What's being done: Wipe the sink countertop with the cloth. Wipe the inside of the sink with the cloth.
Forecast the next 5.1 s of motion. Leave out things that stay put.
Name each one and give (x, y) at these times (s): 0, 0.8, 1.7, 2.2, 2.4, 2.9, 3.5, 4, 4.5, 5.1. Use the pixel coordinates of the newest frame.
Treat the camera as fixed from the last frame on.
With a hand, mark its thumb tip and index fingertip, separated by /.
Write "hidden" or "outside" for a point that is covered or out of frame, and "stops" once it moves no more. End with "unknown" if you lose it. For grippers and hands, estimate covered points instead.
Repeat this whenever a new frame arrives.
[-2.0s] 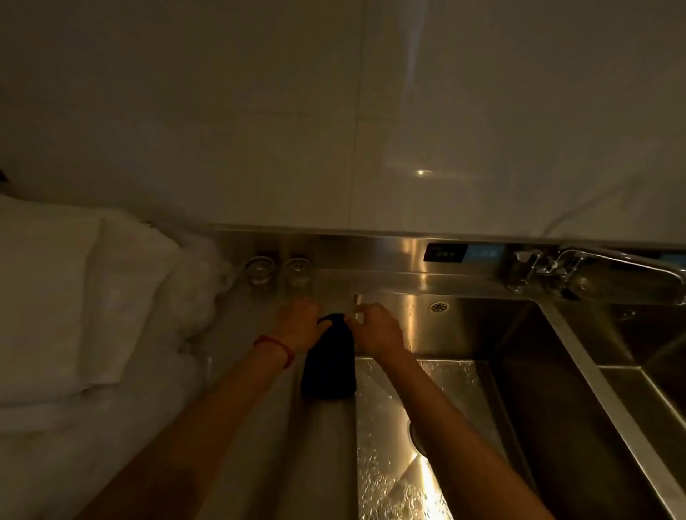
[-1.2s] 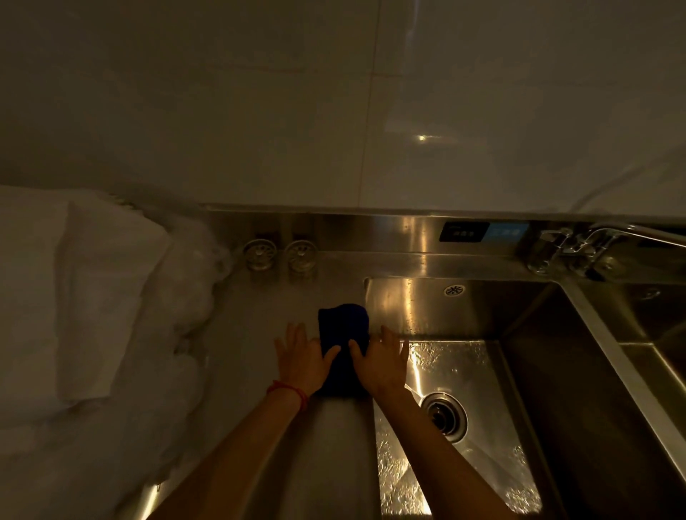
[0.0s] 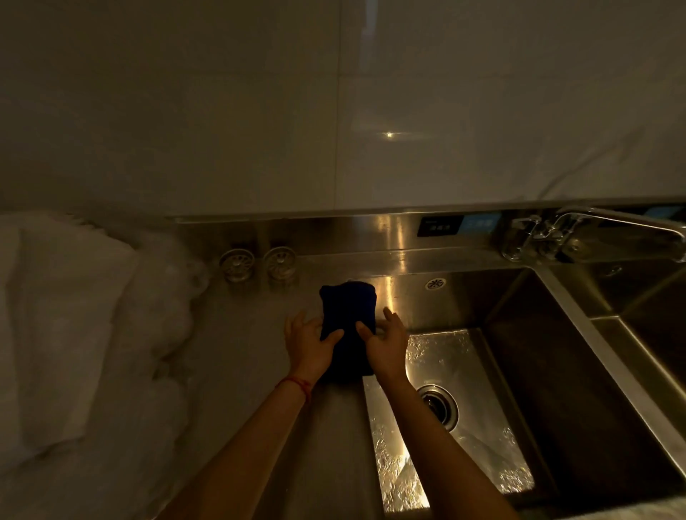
dark blue cloth: (348, 327) (388, 312) (518, 329) (567, 361) (570, 363) (583, 341) (640, 364) outside outside outside
left hand: (339, 326)/(324, 315) (380, 318)/(370, 301) (494, 324)/(498, 313) (552, 354)/(549, 339) (560, 361)/(558, 342) (568, 343)/(572, 319) (621, 361)/(632, 339) outside outside (661, 390)/(681, 358)
right hand: (357, 322)/(371, 315) (399, 314)/(406, 300) (522, 345)/(561, 326) (568, 374)/(578, 324) (570, 377)/(577, 335) (594, 351)/(605, 333) (657, 387)/(674, 363) outside outside outside

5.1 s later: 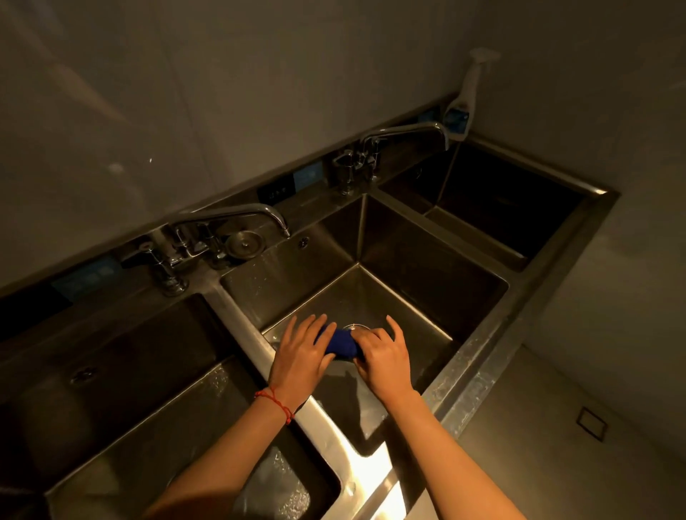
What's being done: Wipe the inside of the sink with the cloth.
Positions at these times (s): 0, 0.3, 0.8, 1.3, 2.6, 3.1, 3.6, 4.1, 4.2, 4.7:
dark blue cloth: (342, 343) (327, 346) (320, 346) (315, 364) (324, 372) (328, 369) (331, 373) (325, 361) stops
left hand: (325, 373)/(327, 332) (308, 359)/(303, 330) (304, 329)/(301, 310) (292, 330)/(292, 316) (293, 325)/(292, 309) (290, 336)/(290, 321) (289, 338)/(289, 322) (289, 327)/(284, 311) (288, 321)/(284, 304) (290, 321)/(285, 304)
right hand: (353, 366)/(351, 340) (342, 371)/(341, 345) (333, 354)/(333, 341) (326, 359)/(323, 354) (337, 365)/(335, 346) (325, 384)/(322, 359) (325, 394)/(318, 367) (319, 377)/(308, 356) (319, 379)/(309, 356) (321, 384)/(308, 361)

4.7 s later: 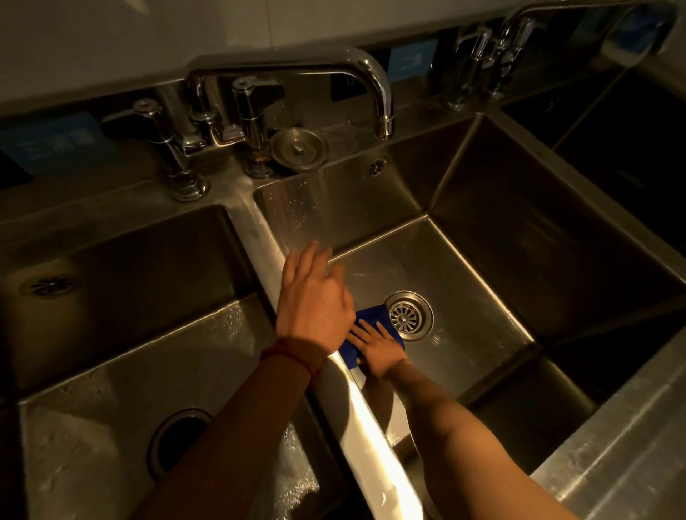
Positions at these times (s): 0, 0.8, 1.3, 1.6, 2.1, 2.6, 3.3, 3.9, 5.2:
dark blue cloth: (370, 331) (369, 323) (368, 321) (366, 317) (368, 319) (371, 321) (369, 312) (367, 314) (368, 304)
left hand: (347, 278)/(343, 250) (346, 278)/(343, 250) (348, 277)/(343, 248) (347, 277)/(342, 249) (348, 278)/(343, 251) (348, 277)/(345, 247) (348, 276)/(342, 247) (349, 276)/(344, 246) (359, 273)/(349, 240)
right hand: (356, 357)/(344, 325) (355, 354)/(342, 319) (342, 340)/(348, 313) (341, 337)/(346, 308) (344, 339)/(347, 311) (344, 343)/(349, 315) (356, 336)/(348, 303) (356, 338)/(346, 307) (345, 328)/(342, 299)

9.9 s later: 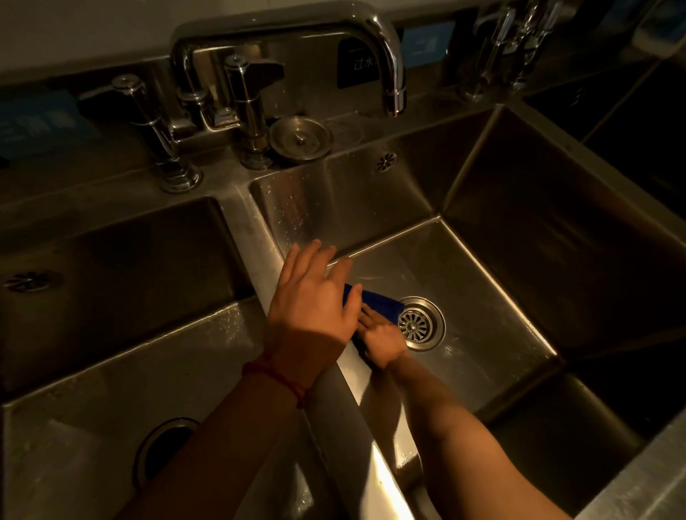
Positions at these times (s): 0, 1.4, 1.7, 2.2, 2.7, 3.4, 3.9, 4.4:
dark blue cloth: (374, 310) (374, 285) (378, 286) (386, 282) (384, 283) (377, 283) (384, 279) (390, 278)
left hand: (359, 277)/(347, 246) (352, 289)/(341, 265) stops
right hand: (355, 335)/(346, 305) (358, 300)/(360, 273) (360, 296)/(363, 273) (374, 292)/(373, 271) (370, 294)/(368, 274) (361, 294)/(359, 274) (369, 290)/(368, 271) (374, 286)/(376, 266)

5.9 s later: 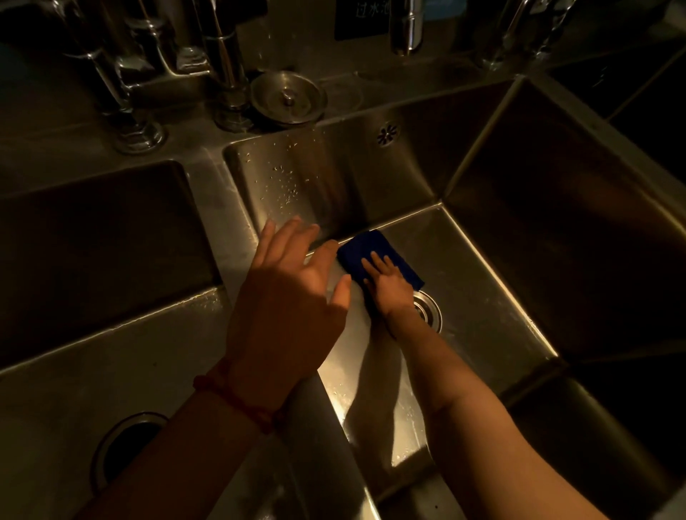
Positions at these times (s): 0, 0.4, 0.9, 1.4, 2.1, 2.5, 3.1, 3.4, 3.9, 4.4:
dark blue cloth: (379, 269) (378, 270) (381, 270) (387, 267) (376, 270) (407, 264) (407, 265) (410, 266) (415, 266) (427, 269)
left hand: (337, 278)/(324, 253) (342, 280)/(327, 255) (339, 281)/(328, 253) (344, 281)/(329, 254) (345, 282)/(330, 256) (345, 280)/(329, 257) (348, 275)/(333, 250) (352, 279)/(331, 255) (348, 281)/(332, 251) (352, 277)/(333, 249)
right hand: (367, 277)/(367, 257) (362, 277)/(362, 258) (364, 278)/(366, 257) (371, 273)/(372, 254) (361, 279)/(362, 259) (393, 265)/(397, 245) (391, 268)/(400, 247) (394, 267)/(406, 249) (392, 268)/(412, 250) (416, 272)/(427, 249)

